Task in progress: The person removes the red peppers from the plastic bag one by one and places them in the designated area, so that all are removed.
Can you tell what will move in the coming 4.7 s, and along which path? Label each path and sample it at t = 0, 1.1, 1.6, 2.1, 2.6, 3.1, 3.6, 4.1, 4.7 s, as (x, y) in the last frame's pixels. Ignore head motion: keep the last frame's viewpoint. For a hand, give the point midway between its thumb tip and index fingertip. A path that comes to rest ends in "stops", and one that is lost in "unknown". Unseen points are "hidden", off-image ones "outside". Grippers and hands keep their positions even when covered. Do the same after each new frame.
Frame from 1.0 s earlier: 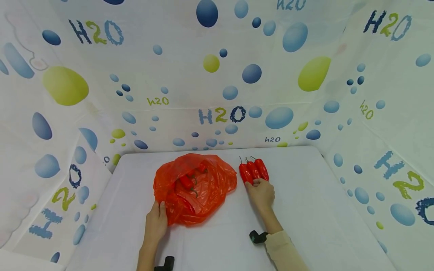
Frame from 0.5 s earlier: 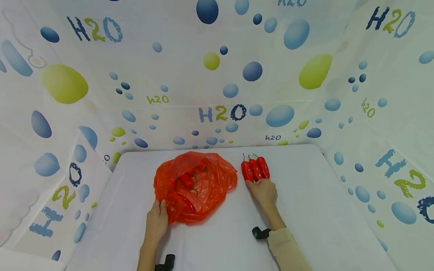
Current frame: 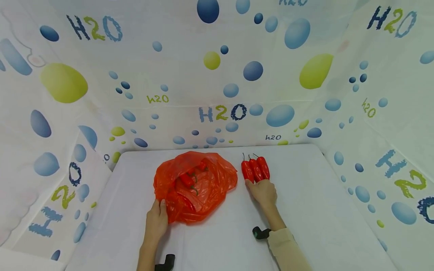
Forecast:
right hand: (246, 187) (222, 183) (199, 193) (190, 199) (186, 203) (186, 205) (186, 208) (187, 207) (190, 203)

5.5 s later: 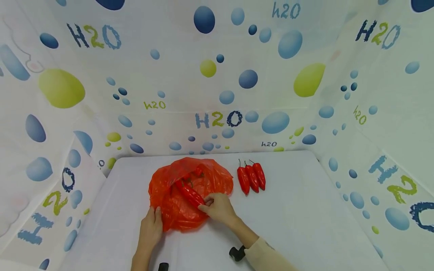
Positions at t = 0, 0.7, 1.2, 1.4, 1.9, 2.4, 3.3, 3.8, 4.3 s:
red pepper: (192, 196) (200, 194) (210, 189) (214, 187) (225, 180) (233, 178) (238, 180) (239, 182) (242, 180)
right hand: (195, 205) (203, 203) (211, 198) (214, 196) (222, 189) (231, 188) (236, 189) (235, 190) (239, 190)

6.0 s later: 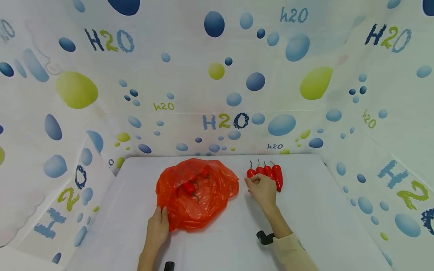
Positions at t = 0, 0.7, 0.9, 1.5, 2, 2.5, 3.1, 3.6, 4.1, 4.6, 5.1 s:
red pepper: (188, 186) (188, 186) (188, 186) (188, 186) (187, 187) (188, 187) (188, 184) (191, 181) (194, 180) (197, 181) (204, 182)
right hand: (242, 180) (210, 184) (202, 186) (191, 190) (187, 191) (187, 191) (186, 189) (190, 186) (192, 184) (196, 187) (204, 188)

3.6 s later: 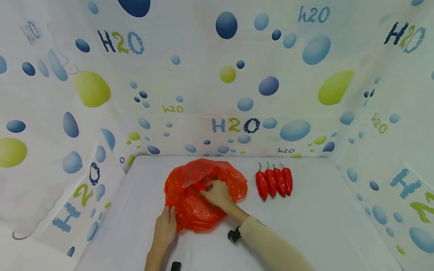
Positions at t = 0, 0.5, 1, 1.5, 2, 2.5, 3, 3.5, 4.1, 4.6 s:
red pepper: (199, 185) (202, 184) (204, 186) (211, 187) (220, 189) (235, 189) (247, 190) (266, 197) (282, 203) (292, 207)
right hand: (198, 190) (199, 188) (203, 192) (212, 193) (219, 196) (233, 197) (246, 201) (263, 207) (277, 213) (287, 217)

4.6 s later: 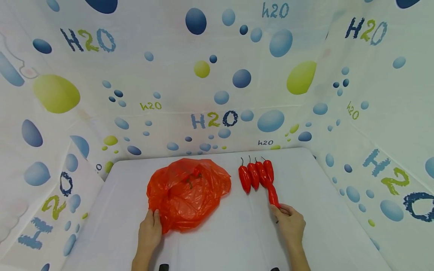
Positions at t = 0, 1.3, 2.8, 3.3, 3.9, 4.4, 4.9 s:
right hand: (269, 205) (276, 206) (241, 186) (220, 179) (204, 177) (193, 177) (190, 176)

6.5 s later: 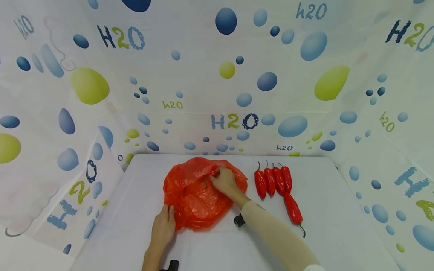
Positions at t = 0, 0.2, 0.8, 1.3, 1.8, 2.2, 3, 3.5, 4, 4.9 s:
red pepper: (213, 171) (212, 170) (212, 170) (217, 173) (229, 176) (238, 178) (254, 184) (267, 192) (276, 197) (284, 204)
right hand: (208, 174) (207, 173) (210, 174) (217, 181) (230, 186) (238, 189) (253, 196) (264, 203) (272, 208) (281, 216)

